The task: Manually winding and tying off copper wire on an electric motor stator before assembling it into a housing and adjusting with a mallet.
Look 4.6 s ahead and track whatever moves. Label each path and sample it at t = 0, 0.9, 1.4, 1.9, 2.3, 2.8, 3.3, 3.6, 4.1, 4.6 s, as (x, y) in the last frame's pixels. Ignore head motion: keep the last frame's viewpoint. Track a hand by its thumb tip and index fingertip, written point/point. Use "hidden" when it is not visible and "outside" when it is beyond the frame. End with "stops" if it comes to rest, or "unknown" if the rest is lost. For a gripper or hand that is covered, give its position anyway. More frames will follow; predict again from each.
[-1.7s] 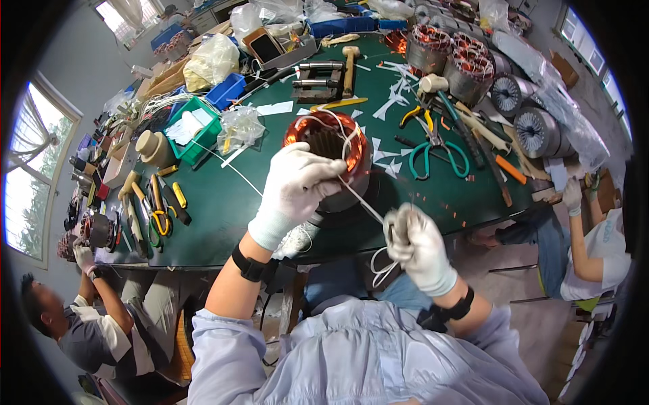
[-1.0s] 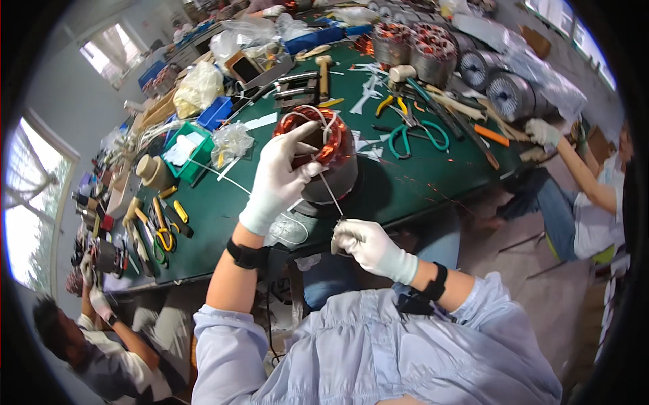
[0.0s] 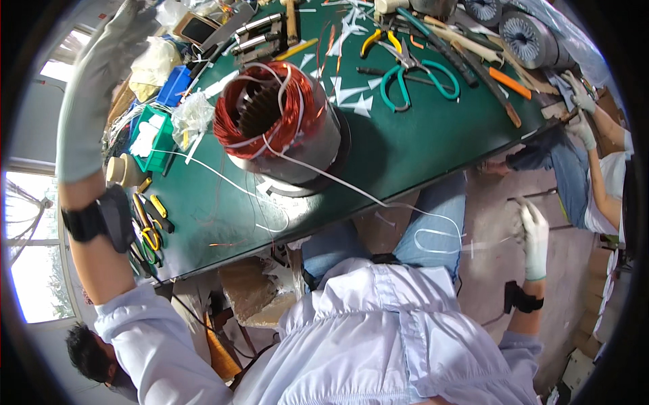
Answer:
copper-wound motor stator: (278, 122) (296, 117) (289, 117) (281, 109) (284, 110) (283, 113) (296, 106) (289, 113) (282, 112) (285, 119)
white lacing cord: (363, 193) (290, 148) (416, 167) (329, 144) (301, 91) (296, 129) (316, 137) (327, 151) (389, 184) (371, 210)
thin metal lacing needle: hidden (309, 135) hidden hidden hidden hidden (360, 175) (323, 160) hidden hidden
left hand: (112, 21)/(143, 4) (263, 106)/(276, 92) (289, 139)/(304, 125) (361, 196)/(368, 178) (311, 187)/(298, 164) (299, 187)/(302, 171) (308, 144)/(292, 107) (304, 154)/(295, 124) (285, 132)/(272, 123) (272, 199)/(271, 184)
right hand: (525, 207)/(517, 203) (322, 144)/(326, 168) (557, 243)/(558, 222) (413, 166)/(407, 158) (310, 98)/(309, 86) (303, 122)/(312, 100) (328, 182)/(328, 165) (317, 215)/(325, 206) (549, 295)/(548, 278) (463, 207)/(449, 200)

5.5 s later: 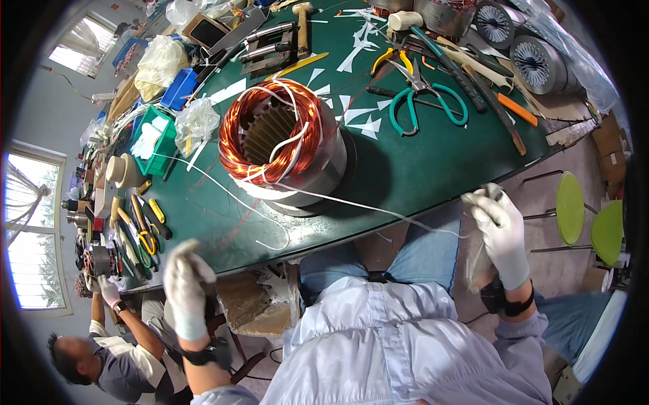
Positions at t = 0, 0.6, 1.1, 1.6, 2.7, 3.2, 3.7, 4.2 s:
copper-wound motor stator: (281, 142) (282, 140) (284, 141) (282, 140) (287, 142) (299, 149) (276, 143) (288, 143)
white lacing cord: (370, 209) (297, 183) (338, 204) (318, 185) (351, 183) (380, 211) (329, 230) (323, 221)
thin metal lacing needle: hidden (316, 181) hidden hidden hidden hidden (375, 144) (389, 131)
left hand: (175, 258)/(183, 244) (241, 133)/(255, 107) (284, 188)/(305, 166) (359, 277)/(385, 253) (297, 160)/(277, 153) (220, 213)/(212, 131) (308, 167)/(290, 120) (269, 211)/(249, 144)
right hand: (474, 213)/(466, 202) (331, 195)/(319, 215) (416, 251)/(412, 222) (392, 205)/(382, 199) (412, 203)/(400, 180) (518, 219)/(508, 209) (379, 158)/(352, 174) (400, 146)/(372, 155)

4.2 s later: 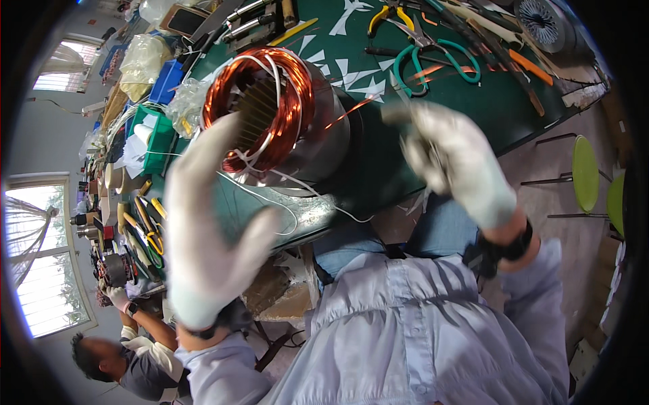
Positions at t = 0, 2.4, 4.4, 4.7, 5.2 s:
copper-wound motor stator: (274, 115) (295, 126) (272, 114) stops
white lacing cord: (330, 202) (270, 106) hidden (345, 191) (281, 182)
thin metal lacing needle: (398, 89) hidden hidden (346, 229) (301, 170)
left hand: (263, 200)/(226, 124) (299, 236)/(306, 217) (222, 232)/(241, 193) (161, 184)/(181, 170) (227, 128)/(238, 108)
right hand: (413, 105)/(379, 119) (271, 115)/(272, 84) unknown

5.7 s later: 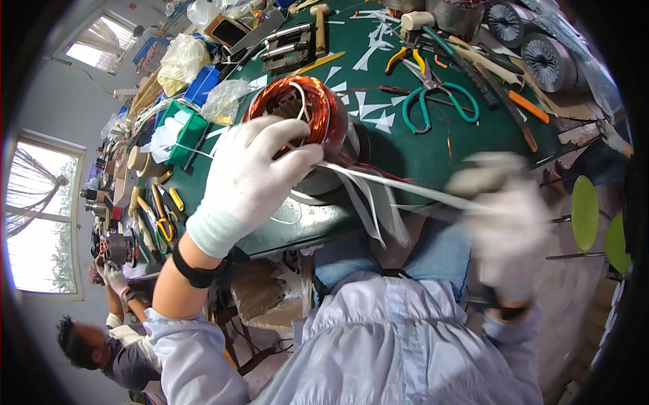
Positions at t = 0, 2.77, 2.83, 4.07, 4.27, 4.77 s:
copper-wound motor stator: (296, 130) (317, 122) (317, 121) (307, 130) (307, 130) (305, 121)
white lacing cord: (390, 183) (336, 160) (333, 161) (357, 181) (359, 201) (339, 203)
thin metal lacing needle: hidden (352, 162) (347, 158) hidden hidden (373, 80)
left hand: (299, 167)/(317, 155) (309, 144)/(309, 135) (302, 138)/(304, 129) (364, 257)/(384, 237) (394, 317)/(407, 299) (330, 169)/(325, 139)
right hand: (460, 238)/(464, 211) (369, 181)/(356, 203) (361, 176)/(356, 199) (506, 207)/(488, 201) (363, 177)/(353, 181) (367, 110)/(344, 132)

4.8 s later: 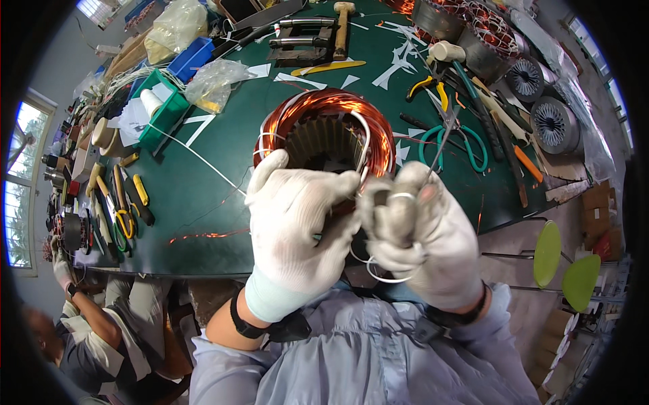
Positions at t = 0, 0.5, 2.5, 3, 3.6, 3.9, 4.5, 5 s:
copper-wound motor stator: (322, 150) (330, 152) (330, 175) (330, 175) (330, 175) (330, 175) (330, 175) (328, 169)
white lacing cord: (380, 275) (390, 217) (447, 244) (347, 246) (305, 257) (313, 251) (335, 234) (349, 230)
thin metal lacing needle: (442, 144) (455, 238) hidden hidden hidden (347, 280) (359, 231) (359, 236)
left hand: (346, 214)/(353, 183) (353, 234)/(354, 211) (311, 286)/(318, 274) (318, 299)/(327, 329) (252, 334)/(264, 328) (29, 190)/(34, 152) outside (302, 157)/(300, 129)
right hand: (428, 177)/(392, 192) (431, 239)/(408, 268) unknown

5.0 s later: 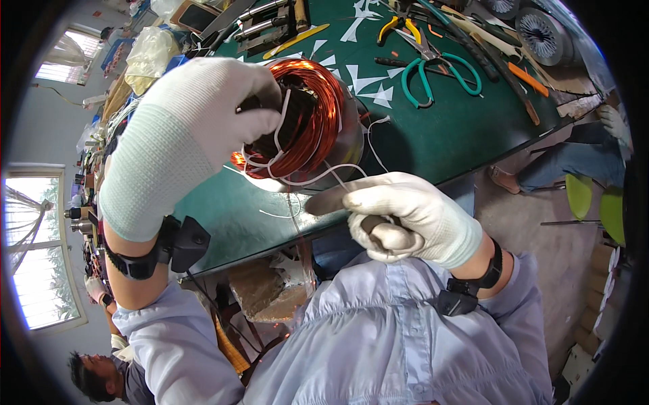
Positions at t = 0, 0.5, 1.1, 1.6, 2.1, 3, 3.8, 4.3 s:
copper-wound motor stator: (294, 124) (299, 122) (292, 124) (278, 125) (276, 118) (292, 121) (311, 121) (301, 119)
white lacing cord: (324, 174) (318, 175) (465, 186) (341, 159) (322, 169) (358, 162) (368, 174) (338, 190)
left hand: (262, 119)/(260, 97) (260, 132)/(279, 112) (307, 173)/(330, 159) (379, 259)/(389, 241) (342, 184)/(294, 136) (321, 179)/(329, 170) (330, 148)/(301, 139) (298, 156)/(264, 127)
right hand: (356, 197)/(319, 210) (333, 175)/(346, 187) (625, 216)/(627, 197) (366, 193)/(357, 213) (336, 131)/(323, 125) (353, 229)/(358, 224) (432, 194)/(405, 183) (435, 199)/(410, 185)

